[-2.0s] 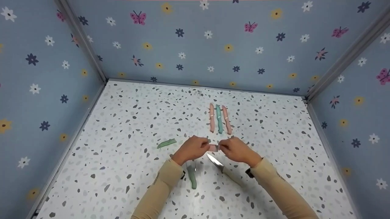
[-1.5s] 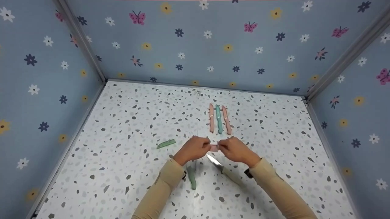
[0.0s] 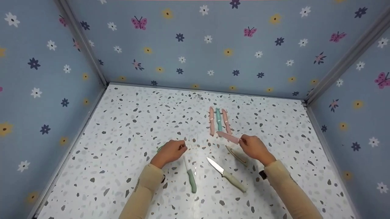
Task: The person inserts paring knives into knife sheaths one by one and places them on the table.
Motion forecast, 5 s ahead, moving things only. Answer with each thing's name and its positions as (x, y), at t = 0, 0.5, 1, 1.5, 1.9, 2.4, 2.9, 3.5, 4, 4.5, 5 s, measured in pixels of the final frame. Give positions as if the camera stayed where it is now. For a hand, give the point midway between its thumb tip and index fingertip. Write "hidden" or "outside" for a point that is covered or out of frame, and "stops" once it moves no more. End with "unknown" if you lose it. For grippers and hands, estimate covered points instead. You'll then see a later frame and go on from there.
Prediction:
pink paring knife with sheath: (236, 141) (248, 135) (247, 133) (242, 130) (240, 127) stops
green knife sheath: (160, 148) (160, 148) (160, 148) (160, 148) (160, 148) (160, 148) (160, 148) (160, 148) (173, 144) (173, 144) (176, 144)
left hand: (182, 147) (175, 150) (175, 150) (174, 150) (174, 151) (175, 152) (174, 151) (168, 145) stops
right hand: (235, 139) (245, 134) (244, 131) (238, 130) (236, 128) (234, 125) (235, 124) (231, 142) (222, 157) (220, 159) (216, 160)

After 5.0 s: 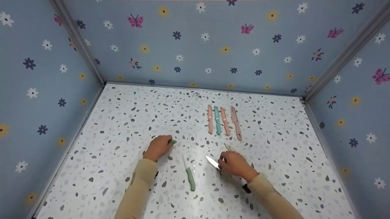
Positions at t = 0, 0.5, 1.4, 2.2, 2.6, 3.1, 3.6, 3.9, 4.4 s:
green knife sheath: (172, 142) (176, 139) (178, 137) (176, 136) (176, 136) (180, 135) (187, 139) (192, 143) (197, 147)
green-handled paring knife: (189, 172) (189, 172) (189, 172) (190, 170) (192, 169) (213, 153) (222, 145) stops
left hand: (168, 141) (172, 139) (174, 136) (174, 134) (173, 135) (176, 134) (184, 138) (190, 142) (193, 146)
right hand: (215, 158) (211, 160) (189, 174) (190, 173) (191, 169) (211, 153) (217, 146) stops

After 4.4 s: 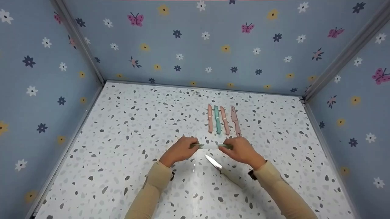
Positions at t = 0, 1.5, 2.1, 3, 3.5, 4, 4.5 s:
green knife sheath: (197, 146) (201, 149) (202, 150) (205, 149) (205, 148) (215, 138) (229, 126)
green-handled paring knife: (222, 145) (219, 150) (218, 150) (216, 149) (219, 148) (228, 140) (240, 132)
left hand: (193, 145) (198, 149) (200, 149) (201, 147) (197, 147) (186, 144) (178, 143)
right hand: (217, 146) (214, 151) (212, 151) (210, 150) (215, 148) (225, 140) (236, 132)

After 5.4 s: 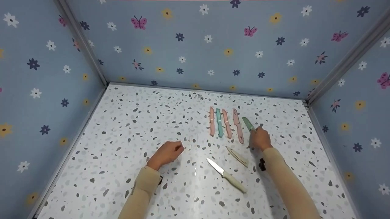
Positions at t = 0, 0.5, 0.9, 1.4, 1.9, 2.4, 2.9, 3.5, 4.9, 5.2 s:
beige knife sheath: (237, 156) (237, 156) (237, 156) (237, 156) (237, 156) (237, 156) (237, 156) (239, 159) (216, 144) (204, 143)
left hand: (178, 147) (179, 148) (178, 149) (176, 150) (189, 146) (207, 146) (224, 148) (230, 152) (207, 144) (196, 143)
right hand: (250, 128) (245, 128) (245, 127) (246, 125) (246, 132) (245, 145) (249, 148) (250, 148) (242, 151) (238, 155)

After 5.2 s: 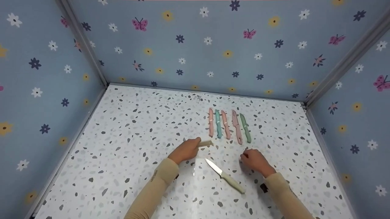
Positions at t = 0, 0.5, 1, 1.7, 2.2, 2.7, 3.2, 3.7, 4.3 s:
beige knife sheath: (203, 144) (196, 150) (193, 147) (192, 146) (193, 144) (195, 146) (196, 147) stops
beige-handled paring knife: (224, 175) (224, 175) (224, 175) (224, 175) (225, 173) (235, 159) (233, 154) stops
left hand: (195, 144) (190, 149) (185, 146) (185, 146) (186, 145) (188, 145) (190, 146) stops
right hand: (237, 155) (231, 161) (226, 166) (223, 176) (223, 174) (230, 159) (228, 153) stops

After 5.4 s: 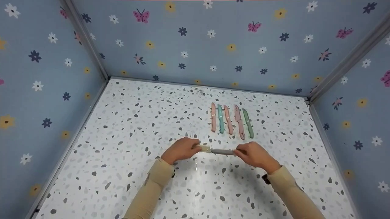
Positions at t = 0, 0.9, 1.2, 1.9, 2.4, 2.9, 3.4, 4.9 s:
beige-handled paring knife: (235, 153) (235, 153) (235, 152) (233, 153) (232, 153) (231, 153) (229, 153) (226, 151)
right hand: (230, 151) (229, 151) (229, 151) (227, 151) (227, 151) (225, 152) (224, 152) (221, 149)

